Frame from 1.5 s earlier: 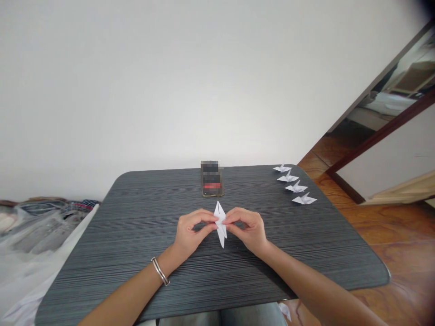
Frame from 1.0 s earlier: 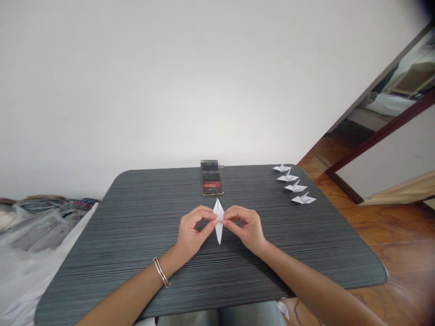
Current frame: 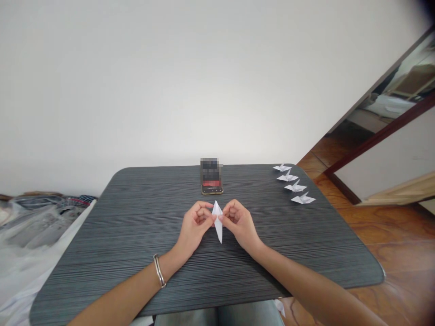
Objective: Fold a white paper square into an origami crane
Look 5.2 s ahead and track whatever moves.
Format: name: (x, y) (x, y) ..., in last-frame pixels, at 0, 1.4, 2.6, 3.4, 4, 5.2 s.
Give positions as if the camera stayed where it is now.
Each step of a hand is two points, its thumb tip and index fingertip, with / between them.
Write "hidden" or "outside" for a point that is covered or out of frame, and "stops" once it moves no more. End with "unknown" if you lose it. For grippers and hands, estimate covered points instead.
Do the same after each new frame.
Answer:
partly folded white paper crane: (218, 220) (218, 217) (219, 224) (217, 218) (221, 211) (218, 209)
left hand: (218, 215)/(213, 208) (220, 218)/(219, 220) (224, 222)/(214, 218) (219, 214)/(213, 210) (223, 218)/(219, 218) (207, 212)/(214, 209)
right hand: (218, 215)/(225, 214) (221, 213)/(224, 216) (222, 209)/(225, 213) (218, 217)/(223, 207) (224, 207)/(226, 198) (221, 212)/(220, 207)

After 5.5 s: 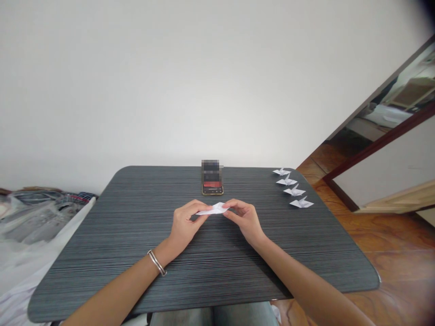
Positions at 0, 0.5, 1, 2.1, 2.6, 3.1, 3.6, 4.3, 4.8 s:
left hand: (210, 213)/(214, 211) (210, 213)/(212, 213) (211, 213)/(213, 212) (209, 215)/(211, 219) (207, 219)/(211, 221) (209, 219)/(213, 220) (210, 217)/(212, 216) stops
right hand: (223, 212)/(223, 209) (229, 208)/(225, 207) (223, 216)/(223, 211) (220, 217)/(223, 219) (221, 212)/(220, 204) (218, 214)/(224, 219) (222, 213)/(226, 218) stops

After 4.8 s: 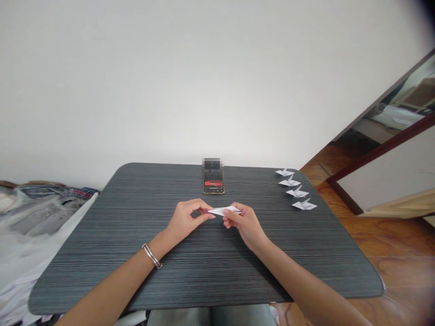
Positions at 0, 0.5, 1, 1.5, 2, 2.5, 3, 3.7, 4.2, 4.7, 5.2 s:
left hand: (214, 215)/(212, 212) (210, 212)/(211, 214) (213, 211)/(213, 215) (212, 209)/(211, 207) (211, 208)/(209, 209) (212, 209)/(211, 214) (209, 205)/(214, 208) (215, 217)/(217, 218) (213, 220)/(220, 220) (215, 216)/(217, 217) (215, 215)/(216, 218)
right hand: (223, 210)/(226, 215) (223, 211)/(226, 216) (224, 209)/(226, 214) (222, 212)/(223, 214) (222, 212)/(223, 215) (221, 212)/(222, 214) (225, 207)/(226, 214) (225, 209)/(226, 201) (219, 219)/(221, 217) (220, 220)/(222, 216) (221, 216)/(221, 218)

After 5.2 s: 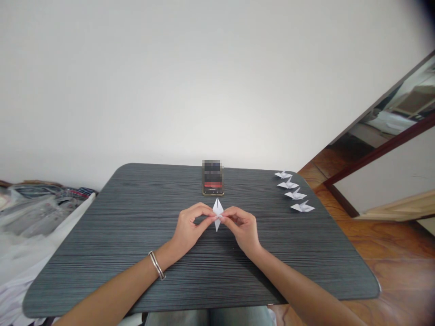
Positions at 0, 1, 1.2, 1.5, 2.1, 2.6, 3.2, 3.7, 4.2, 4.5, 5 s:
left hand: (215, 217)/(216, 219) (218, 216)/(213, 210) (218, 215)/(216, 215) (218, 214)/(216, 216) (217, 214)/(214, 217) (219, 216)/(215, 212) (218, 214)/(217, 215) (217, 212)/(215, 214) (216, 212)/(215, 210) (217, 214)/(215, 211) (216, 213)/(214, 207)
right hand: (221, 218)/(221, 219) (218, 214)/(220, 217) (218, 214)/(219, 217) (218, 216)/(218, 220) (219, 215)/(225, 208) (218, 213)/(219, 214) (217, 216)/(218, 216) (216, 216)/(219, 210) (220, 212)/(224, 210) (218, 216)/(220, 213) (217, 215)/(220, 214)

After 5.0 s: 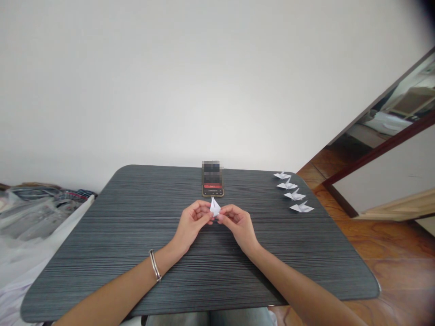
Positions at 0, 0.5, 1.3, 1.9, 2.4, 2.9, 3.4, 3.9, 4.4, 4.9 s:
partly folded white paper crane: (215, 208) (218, 209) (214, 211) (211, 211) (214, 212) (215, 214) (216, 216) (218, 220) (214, 209) (212, 208)
left hand: (216, 214)/(214, 208) (217, 213)/(217, 209) (216, 219)/(213, 220) (213, 218)/(210, 221) (212, 218)/(211, 218) (210, 221)/(213, 219) (210, 221)/(214, 223) (212, 223)/(211, 228) (214, 215)/(208, 216) (213, 214)/(203, 212)
right hand: (217, 217)/(220, 215) (220, 213)/(224, 214) (217, 220)/(215, 215) (219, 219)/(213, 217) (219, 217)/(216, 218) (219, 220)/(216, 221) (220, 220)/(217, 222) (219, 224)/(220, 228) (214, 219)/(215, 214) (213, 217)/(216, 219)

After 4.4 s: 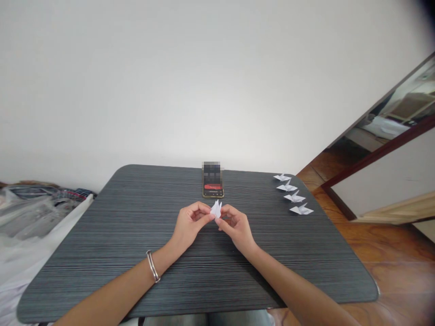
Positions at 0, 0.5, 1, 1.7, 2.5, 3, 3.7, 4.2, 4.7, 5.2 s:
partly folded white paper crane: (216, 210) (214, 209) (213, 210) (220, 222) (219, 220) (218, 221) (219, 227) (219, 232) (219, 235) (219, 237)
left hand: (216, 216)/(210, 216) (215, 215)/(205, 213) (217, 214)/(213, 216) (222, 222)/(222, 228) (222, 223)/(220, 227) (223, 224)/(215, 230) (223, 228)/(223, 233) (224, 232)/(221, 238) (223, 234)/(225, 240) (222, 235)/(225, 242)
right hand: (216, 220)/(217, 215) (215, 218)/(218, 220) (217, 217)/(218, 221) (226, 216)/(224, 216) (225, 217)/(225, 219) (223, 215)/(223, 220) (225, 217)/(224, 221) (226, 223)/(225, 226) (229, 223)/(225, 229) (229, 223)/(226, 232)

